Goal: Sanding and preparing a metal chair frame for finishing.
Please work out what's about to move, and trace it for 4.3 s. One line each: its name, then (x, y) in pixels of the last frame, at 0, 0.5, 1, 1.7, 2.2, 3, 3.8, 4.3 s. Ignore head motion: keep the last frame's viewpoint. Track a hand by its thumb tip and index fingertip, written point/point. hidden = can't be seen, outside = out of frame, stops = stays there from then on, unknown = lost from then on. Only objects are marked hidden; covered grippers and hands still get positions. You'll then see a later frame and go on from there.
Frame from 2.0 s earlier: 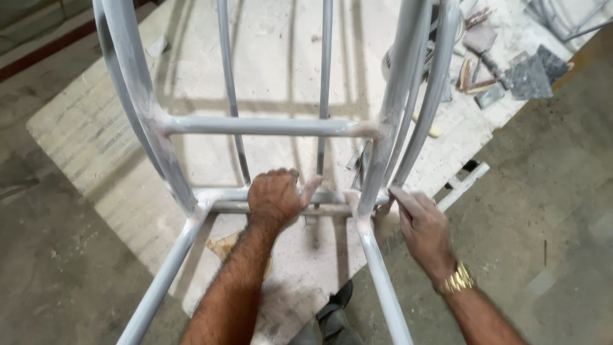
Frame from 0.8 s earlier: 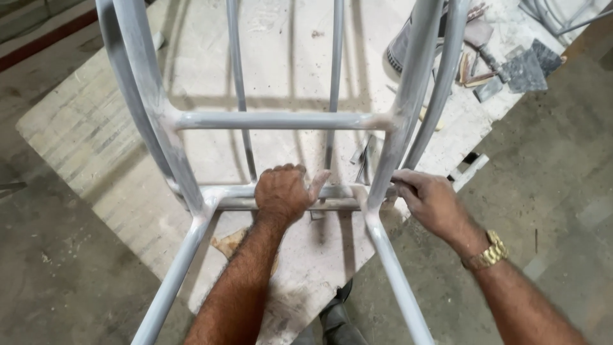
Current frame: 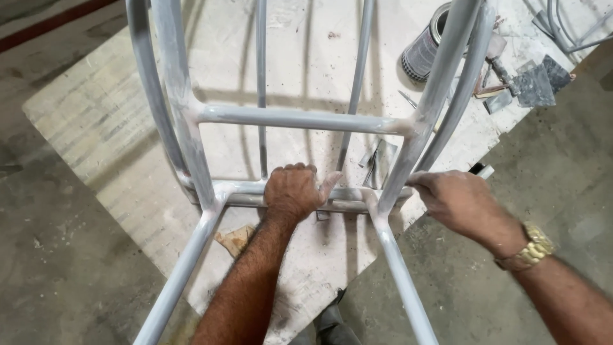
right hand: (422, 189)/(413, 191) (404, 194)/(410, 203) (408, 202)/(407, 203) (406, 197)/(405, 199) (412, 196)/(412, 200) (404, 191)/(408, 199) (399, 198)/(408, 203) (413, 198)/(403, 191)

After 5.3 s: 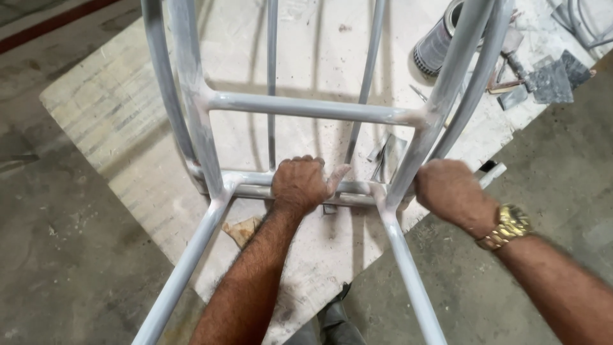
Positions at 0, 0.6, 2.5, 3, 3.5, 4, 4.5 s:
gray tubular metal chair frame: (314, 108) (308, 107) (293, 104) (291, 111) (331, 113) (331, 113) (287, 113)
small reddish sanding stick: hidden (441, 177) hidden hidden hidden (436, 268) (433, 262)
left hand: (347, 171)/(314, 185) (346, 172)/(311, 187) (416, 229)/(403, 201) (423, 230)/(407, 197) (453, 152)/(455, 128) (411, 177)/(401, 134) (375, 209)/(356, 206)
right hand: (418, 184)/(427, 194) (446, 183)/(435, 180) unknown

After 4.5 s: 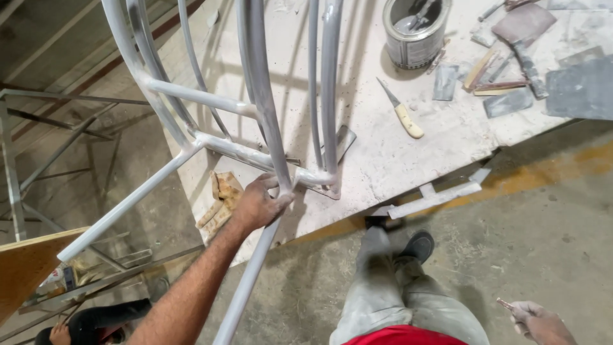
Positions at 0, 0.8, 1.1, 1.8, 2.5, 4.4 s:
gray tubular metal chair frame: (225, 103) (219, 137) (217, 149) (226, 140) (222, 125) (223, 134)
small reddish sanding stick: (507, 306) (474, 291) (471, 297) (440, 270) (347, 224) (252, 196)
left hand: (291, 198)/(286, 192) (289, 203)/(287, 196) (290, 211)/(277, 178) (295, 211)/(286, 188) (318, 224)/(318, 204) (264, 189)/(267, 185)
right hand: (515, 309)/(513, 309) (478, 296)/(473, 296) (477, 300)/(474, 300) (441, 271)/(440, 276) (352, 221)/(345, 226) (291, 12)/outside

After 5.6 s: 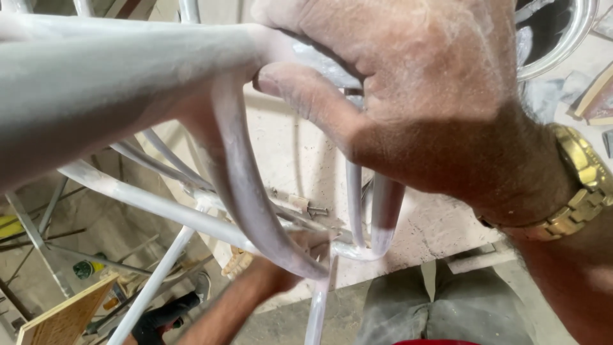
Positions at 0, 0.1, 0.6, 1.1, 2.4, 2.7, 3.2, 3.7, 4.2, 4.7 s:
gray tubular metal chair frame: (211, 223) (198, 208) (204, 211) (205, 214) (205, 218) (205, 210) (208, 217) (204, 210) stops
small reddish sanding stick: (324, 236) (322, 229) (302, 230) (315, 247) (331, 250) (318, 248) (312, 245) (290, 241) (316, 233) (307, 233)
left hand: (315, 246)/(328, 229) (312, 250)/(322, 236) (295, 255)/(308, 235) (310, 262)/(308, 260) (314, 267)/(302, 265) (311, 262)/(310, 259) (299, 266)/(300, 267) (273, 264)/(276, 259) (312, 247)/(315, 235) (305, 256)/(321, 236)
right hand: (272, 87)/(277, 50) (303, 74)/(298, 28) (297, 76)/(289, 41) (281, 79)/(290, 43) (283, 68)/(292, 38) (303, 67)/(303, 31) (292, 78)/(306, 41) (299, 67)/(303, 38) (302, 59)/(311, 28) (303, 76)/(307, 24)

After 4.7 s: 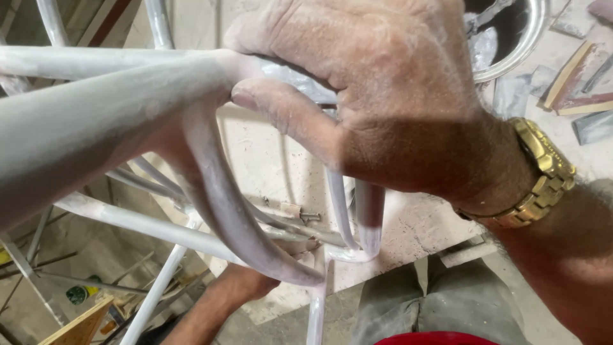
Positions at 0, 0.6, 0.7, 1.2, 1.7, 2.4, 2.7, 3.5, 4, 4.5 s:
gray tubular metal chair frame: (196, 241) (203, 237) (204, 236) (202, 217) (209, 219) (196, 240) (198, 245) (206, 245) (216, 248) (220, 227)
small reddish sanding stick: (306, 246) (314, 247) (305, 247) (317, 248) (298, 246) (312, 253) (315, 256) (320, 238) (315, 260) (312, 238)
left hand: (308, 269)/(321, 247) (309, 255)/(319, 250) (304, 260)/(311, 257) (309, 263)/(319, 250) (289, 267)/(307, 249) (299, 272)/(319, 252) (298, 279)/(305, 271) (320, 267)/(322, 233) (324, 291)/(319, 286) (320, 269)/(316, 228)
right hand: (267, 117)/(263, 68) (276, 112)/(268, 74) (273, 110)/(269, 76) (267, 105)/(274, 74) (278, 105)/(279, 71) (286, 109)/(268, 72) (278, 101)/(267, 72) (287, 108)/(276, 81) (274, 107)/(278, 89) (312, 99)/(293, 72)

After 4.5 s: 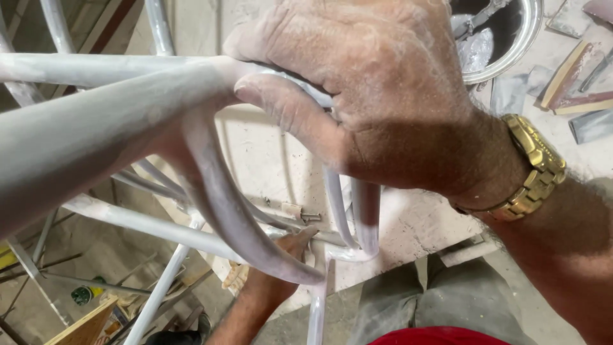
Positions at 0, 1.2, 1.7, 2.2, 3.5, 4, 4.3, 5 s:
gray tubular metal chair frame: (196, 240) (184, 255) (178, 242) (180, 235) (191, 253) (191, 252) (202, 261) (202, 256)
small reddish sanding stick: (306, 237) (311, 257) (308, 254) (311, 242) (313, 254) (308, 242) (307, 248) (317, 249)
left hand: (315, 267)/(310, 227) (292, 272)/(321, 257) (292, 273)/(321, 253) (294, 267)/(314, 247) (305, 275)/(310, 256) (308, 263)/(313, 238) (305, 265)/(309, 240) (313, 270)/(322, 248)
right hand: (285, 104)/(265, 75) (251, 87)/(253, 76) (254, 94)/(250, 83) (260, 92)/(250, 79) (275, 96)/(268, 82) (265, 93)/(262, 85) (265, 105)/(270, 97) (287, 90)/(274, 84)

